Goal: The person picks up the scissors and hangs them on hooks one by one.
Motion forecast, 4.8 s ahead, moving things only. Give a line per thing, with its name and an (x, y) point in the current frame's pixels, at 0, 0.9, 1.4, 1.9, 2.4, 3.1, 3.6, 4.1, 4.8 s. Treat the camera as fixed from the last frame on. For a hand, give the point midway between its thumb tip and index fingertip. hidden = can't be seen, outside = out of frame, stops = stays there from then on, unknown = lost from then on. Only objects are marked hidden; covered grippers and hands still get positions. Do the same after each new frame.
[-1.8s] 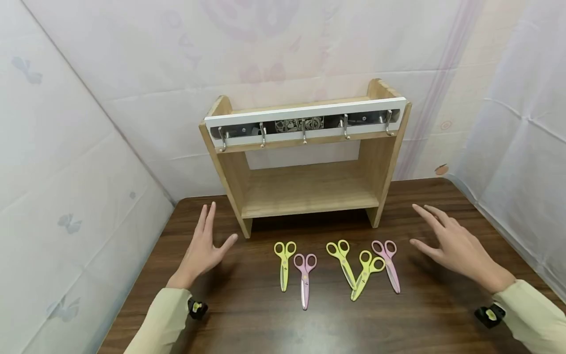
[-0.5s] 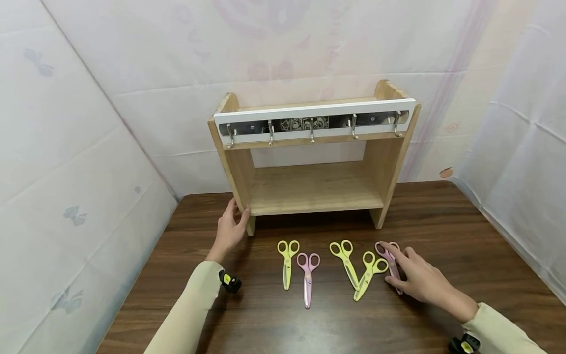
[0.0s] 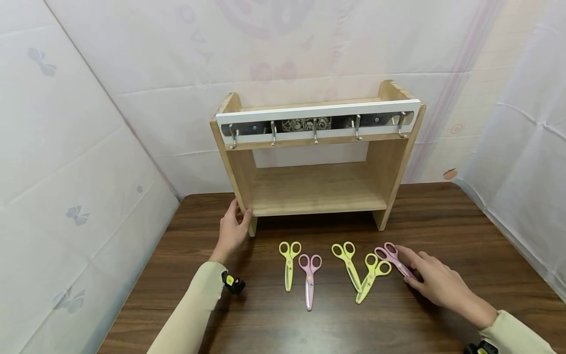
pink scissors: (394, 261) (397, 258) (396, 256) (403, 218) (410, 171) (397, 153) (397, 155) (394, 155) (392, 155)
right hand: (392, 264) (406, 276) (410, 270) (421, 229) (421, 184) (403, 173) (401, 174) (393, 174) (390, 176)

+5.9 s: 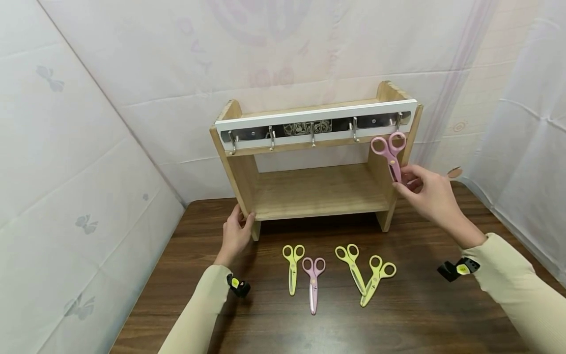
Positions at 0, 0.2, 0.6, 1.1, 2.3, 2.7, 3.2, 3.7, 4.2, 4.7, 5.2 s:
yellow scissors: (377, 277) (377, 277) (377, 277) (377, 277) (373, 277) (379, 276) (384, 276) (384, 274) (384, 271) (382, 251) (373, 182)
right hand: (390, 181) (393, 187) (397, 212) (374, 260) (364, 283) (374, 279) (385, 285) (389, 284) (392, 284) (393, 259) (385, 194)

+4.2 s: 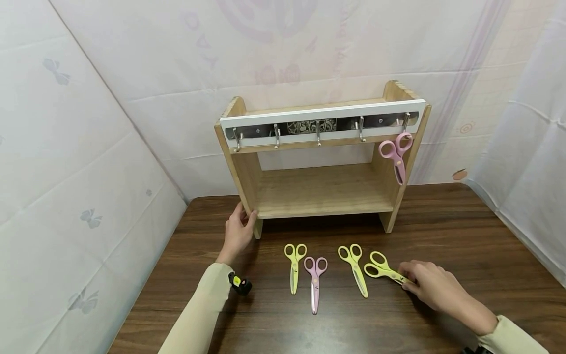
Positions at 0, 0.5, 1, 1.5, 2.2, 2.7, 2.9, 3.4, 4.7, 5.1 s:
yellow scissors: (386, 272) (385, 253) (378, 182) (366, 159) (359, 162) stops
right hand: (394, 286) (397, 260) (390, 195) (367, 177) (361, 181) (356, 185) (354, 185) (354, 186) (354, 271) (355, 280)

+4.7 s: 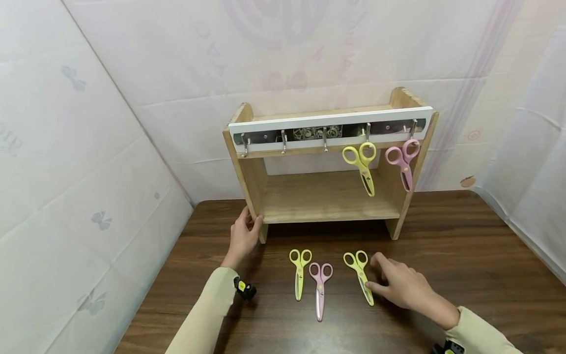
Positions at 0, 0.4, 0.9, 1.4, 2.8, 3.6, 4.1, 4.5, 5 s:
yellow scissors: (360, 273) (361, 273) (359, 277) (363, 280) (359, 285) (351, 264) (336, 221) (329, 178) (327, 170)
right hand: (360, 277) (361, 287) (364, 295) (376, 288) (371, 289) (366, 260) (354, 221) (340, 196) (334, 192)

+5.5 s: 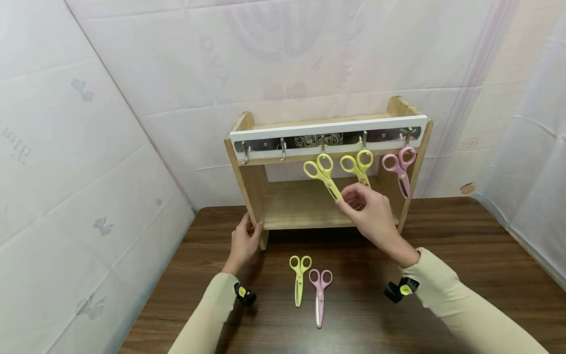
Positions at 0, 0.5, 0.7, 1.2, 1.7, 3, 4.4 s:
pink scissors: (320, 293) (320, 293) (320, 293) (320, 293) (320, 293) (319, 293) (344, 292)
right hand: (333, 200) (326, 201) (325, 200) (325, 199) (325, 205) (309, 300) (350, 297)

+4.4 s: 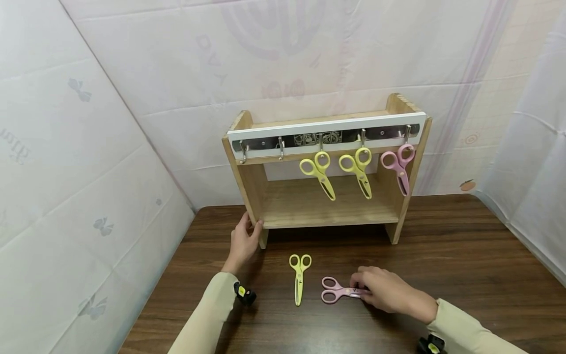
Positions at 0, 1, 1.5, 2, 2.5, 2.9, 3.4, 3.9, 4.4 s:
pink scissors: (343, 291) (342, 289) (342, 289) (339, 279) (313, 239) (295, 206) (287, 176) stops
right hand: (350, 296) (351, 292) (351, 293) (347, 280) (324, 239) (312, 211) (297, 193) stops

